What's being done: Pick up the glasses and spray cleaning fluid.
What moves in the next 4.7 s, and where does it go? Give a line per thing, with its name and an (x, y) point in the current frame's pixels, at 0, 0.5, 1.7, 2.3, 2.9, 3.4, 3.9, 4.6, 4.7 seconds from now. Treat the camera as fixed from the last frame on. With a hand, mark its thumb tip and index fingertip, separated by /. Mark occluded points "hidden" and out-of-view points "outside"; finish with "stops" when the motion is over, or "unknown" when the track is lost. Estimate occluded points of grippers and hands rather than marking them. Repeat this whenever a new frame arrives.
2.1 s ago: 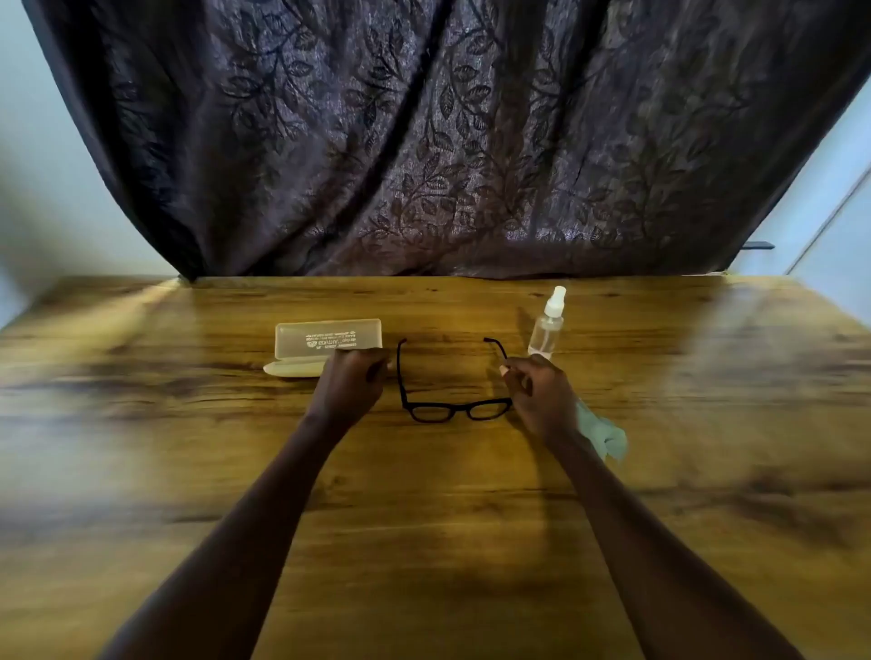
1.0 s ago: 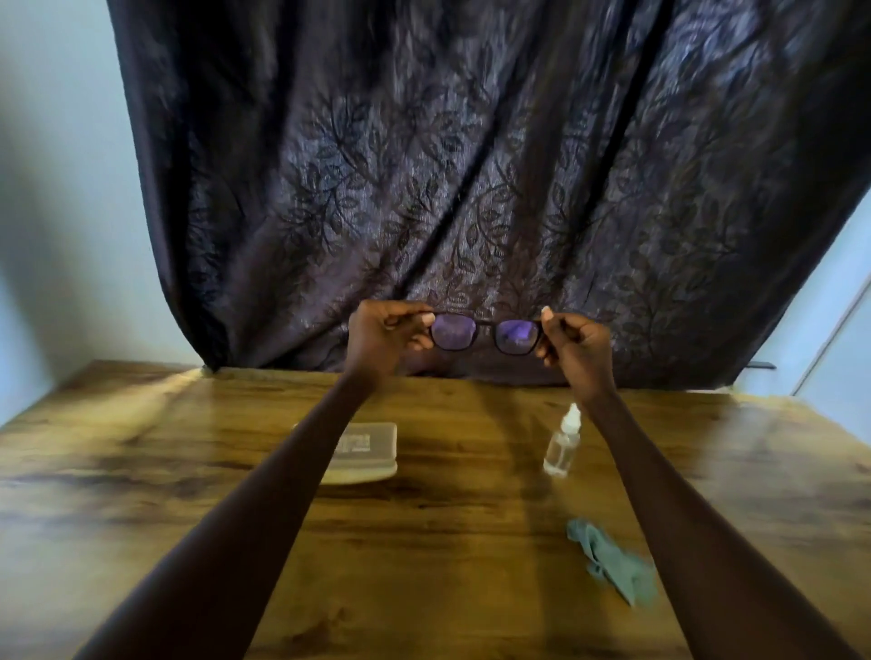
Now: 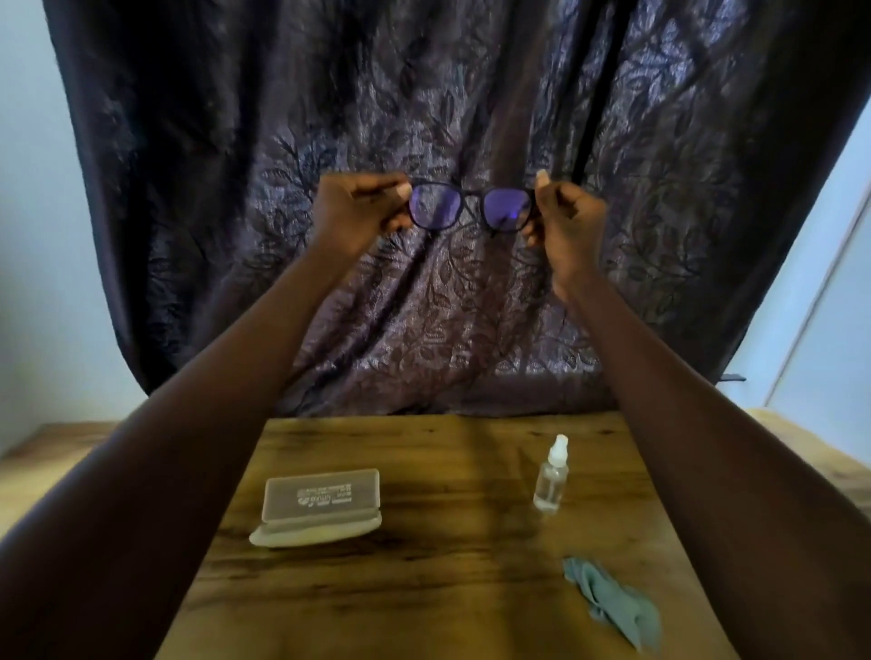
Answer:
black-framed glasses: (471, 203) (475, 212) (455, 236) (442, 239) (441, 235) (436, 242) (433, 242) stops
small clear spray bottle: (551, 476) (551, 476) (551, 476) (549, 474) (458, 345) (414, 287) (425, 286) (475, 300) (476, 301)
left hand: (403, 193)/(398, 181) (408, 203)/(407, 195) (395, 227)/(393, 219) (381, 231)/(380, 221) (376, 226)/(373, 218) (372, 235)/(369, 224) (370, 237)/(366, 216) (364, 242)/(362, 231) (365, 244)/(361, 231)
right hand: (540, 178)/(530, 210) (542, 192)/(531, 211) (519, 473)/(575, 434) (536, 470)/(565, 430) (438, 368)/(467, 293) (396, 313)/(413, 222) (394, 306)/(433, 218) (452, 321)/(482, 240) (454, 320)/(483, 240)

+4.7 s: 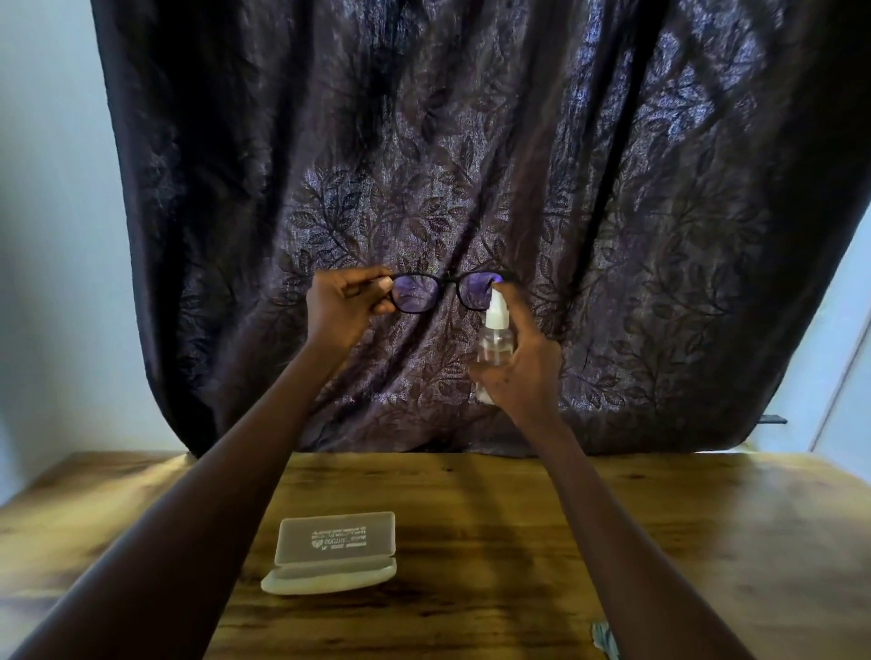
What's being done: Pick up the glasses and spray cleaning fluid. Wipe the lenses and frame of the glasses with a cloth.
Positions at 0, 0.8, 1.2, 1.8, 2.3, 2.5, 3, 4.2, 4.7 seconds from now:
black-framed glasses: (448, 286) (447, 298) (447, 297) (449, 300) (449, 304) (450, 306) (443, 305) (454, 306) (448, 301)
small clear spray bottle: (495, 344) (579, 491) (590, 544) (582, 540) stops
pale green cleaning cloth: (604, 641) (604, 641) (604, 641) (604, 641) outside outside (575, 542) (395, 308) (386, 305)
left hand: (385, 285)/(381, 272) (386, 294)/(384, 282) (387, 294)/(385, 284) (389, 298)/(388, 286) (390, 301)/(397, 301) (389, 303)/(390, 297) (379, 303)/(379, 295) (383, 306)/(384, 290) (379, 296)/(380, 286)
right hand: (473, 360)/(502, 281) (545, 501)/(582, 433) (554, 548)/(593, 485) (553, 568)/(612, 487) outside/(595, 611) outside/(598, 629) (576, 502)/(570, 478) (404, 329)/(404, 304) (397, 326)/(398, 300)

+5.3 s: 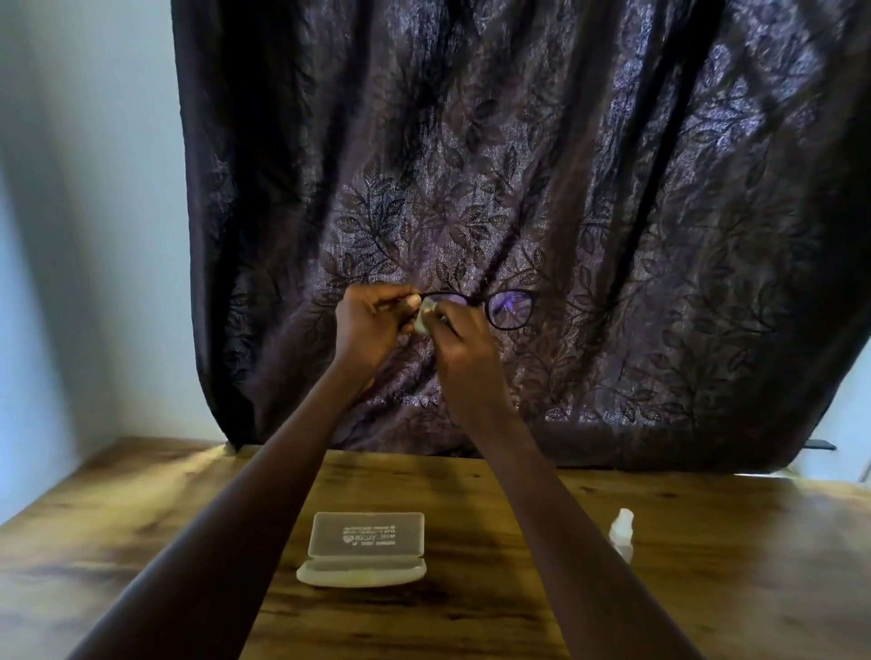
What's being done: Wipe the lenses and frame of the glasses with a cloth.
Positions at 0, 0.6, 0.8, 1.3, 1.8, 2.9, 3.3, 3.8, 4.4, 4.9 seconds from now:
pale green cleaning cloth: (426, 317) (428, 327) (455, 304) (458, 314) (448, 326) (450, 309) (445, 335) (431, 335) (439, 323) (444, 326)
left hand: (415, 298)/(419, 282) (407, 300)/(413, 284) (411, 300)/(412, 289) (408, 296)/(409, 282) (404, 300)/(405, 289) (408, 301)/(415, 286) (406, 308)/(407, 296) (401, 307)/(404, 300) (401, 310)/(402, 296) (402, 309)/(408, 313)
right hand: (432, 349)/(432, 316) (441, 358)/(437, 326) (463, 322)/(462, 297) (466, 336)/(464, 310) (455, 347)/(453, 321) (462, 329)/(458, 304) (453, 359)/(450, 331) (443, 356)/(439, 330) (450, 326)/(445, 307) (451, 323)/(453, 305)

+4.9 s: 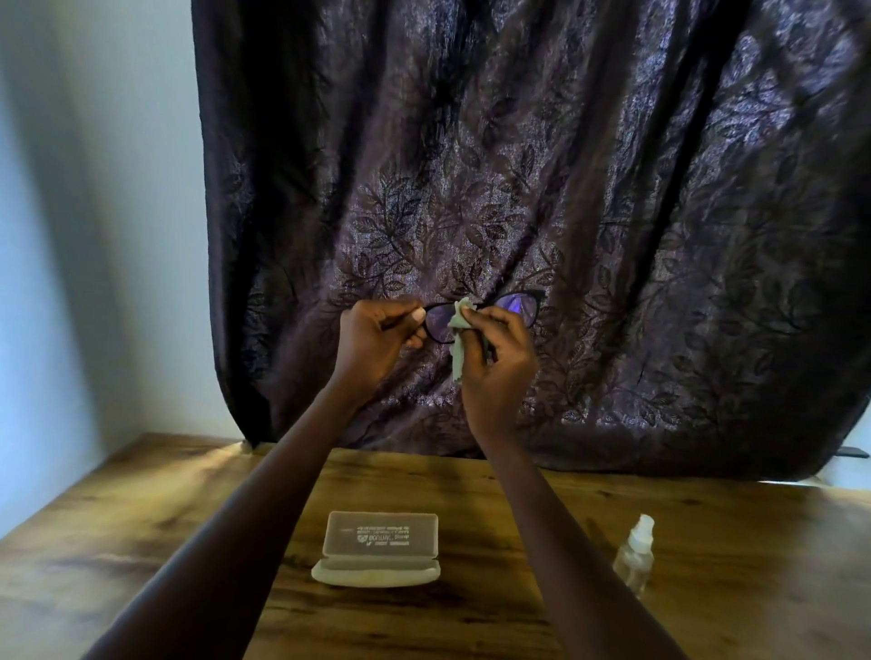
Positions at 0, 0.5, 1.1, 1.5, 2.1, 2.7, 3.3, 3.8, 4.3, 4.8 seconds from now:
black-framed glasses: (483, 312) (485, 316) (480, 312) (479, 318) (471, 319) (474, 325) (482, 330) (478, 332) (479, 336) (486, 340)
pale green cleaning cloth: (460, 327) (433, 338) (456, 335) (434, 344) (457, 330) (506, 334) (527, 353) (520, 352) (528, 344) (538, 347)
left hand: (418, 309)/(423, 313) (421, 311)/(429, 303) (414, 310)/(420, 297) (414, 314)/(425, 309) (408, 319)/(420, 320) (410, 319)/(420, 311) (418, 324)/(427, 305) (413, 328)/(427, 314) (415, 331)/(423, 317) (420, 333)/(434, 320)
right hand: (467, 323)/(469, 306) (443, 354)/(437, 331) (464, 354)/(460, 330) (442, 367)/(438, 341) (466, 347)/(463, 325) (516, 346)/(513, 324) (534, 364)/(531, 343) (526, 364)/(523, 344) (535, 358)/(532, 337) (545, 360)/(543, 341)

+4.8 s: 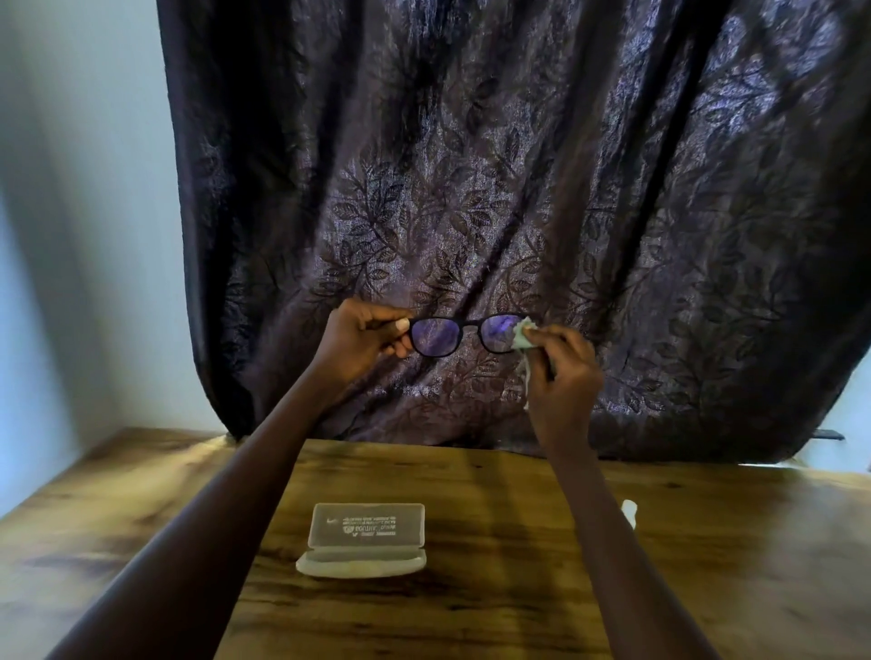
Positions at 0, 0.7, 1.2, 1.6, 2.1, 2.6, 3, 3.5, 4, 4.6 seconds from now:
black-framed glasses: (470, 329) (477, 326) (475, 326) (467, 307) (474, 325) (469, 327) (470, 327) (474, 328) (471, 333) (464, 335)
pale green cleaning cloth: (523, 336) (497, 322) (490, 319) (523, 339) (512, 324) (513, 325) (487, 329) (501, 331) (517, 337) (521, 369)
left hand: (403, 323)/(417, 309) (409, 319)/(426, 310) (407, 317)/(423, 309) (399, 311)/(408, 293) (405, 322)/(417, 303) (401, 325)/(415, 313) (404, 324)/(417, 312) (405, 325)/(417, 309) (401, 330)/(412, 324) (397, 333)/(407, 325)
right hand: (529, 348)/(528, 329) (510, 337)/(504, 315) (505, 334)/(497, 312) (525, 336)/(521, 323) (517, 330)/(515, 309) (523, 333)/(519, 311) (498, 336)/(494, 315) (512, 333)/(510, 311) (526, 342)/(522, 324) (529, 356)/(527, 340)

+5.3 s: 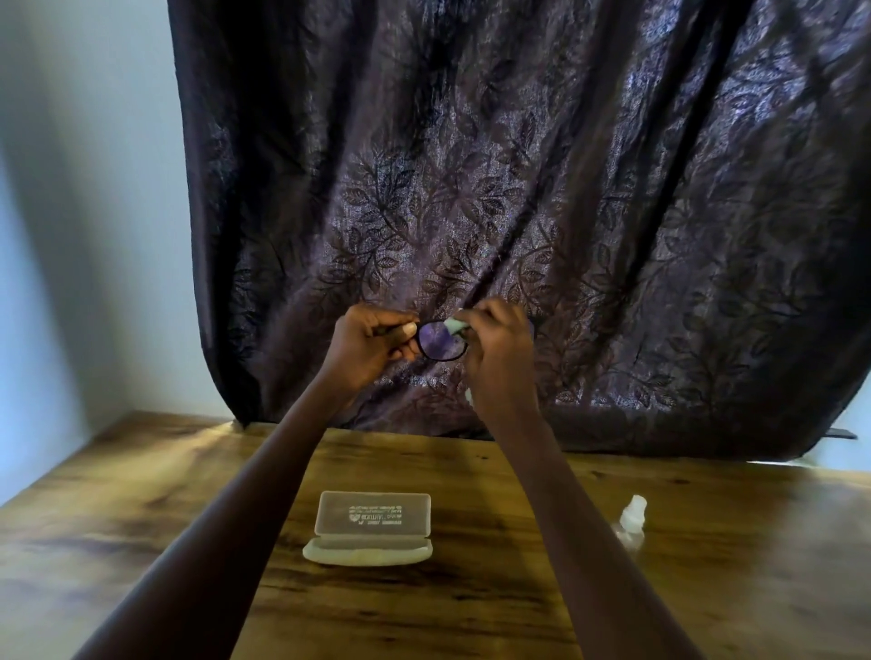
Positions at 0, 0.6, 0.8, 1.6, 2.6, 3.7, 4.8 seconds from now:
black-framed glasses: (475, 333) (481, 332) (483, 330) (480, 333) (481, 358) (487, 369) (483, 343)
pale green cleaning cloth: (456, 327) (522, 353) (507, 340) (505, 394) (469, 460) (442, 355) (444, 353)
left hand: (409, 326)/(420, 316) (414, 327)/(425, 322) (416, 326)/(428, 319) (413, 331)/(426, 326) (429, 343)/(400, 384) (421, 354)/(423, 388) (416, 336)/(429, 370)
right hand: (474, 330)/(462, 307) (529, 350)/(527, 332) (515, 336)/(511, 319) (516, 357)/(525, 349) (451, 382)/(442, 388) (451, 359)/(453, 339) (440, 381)/(440, 348)

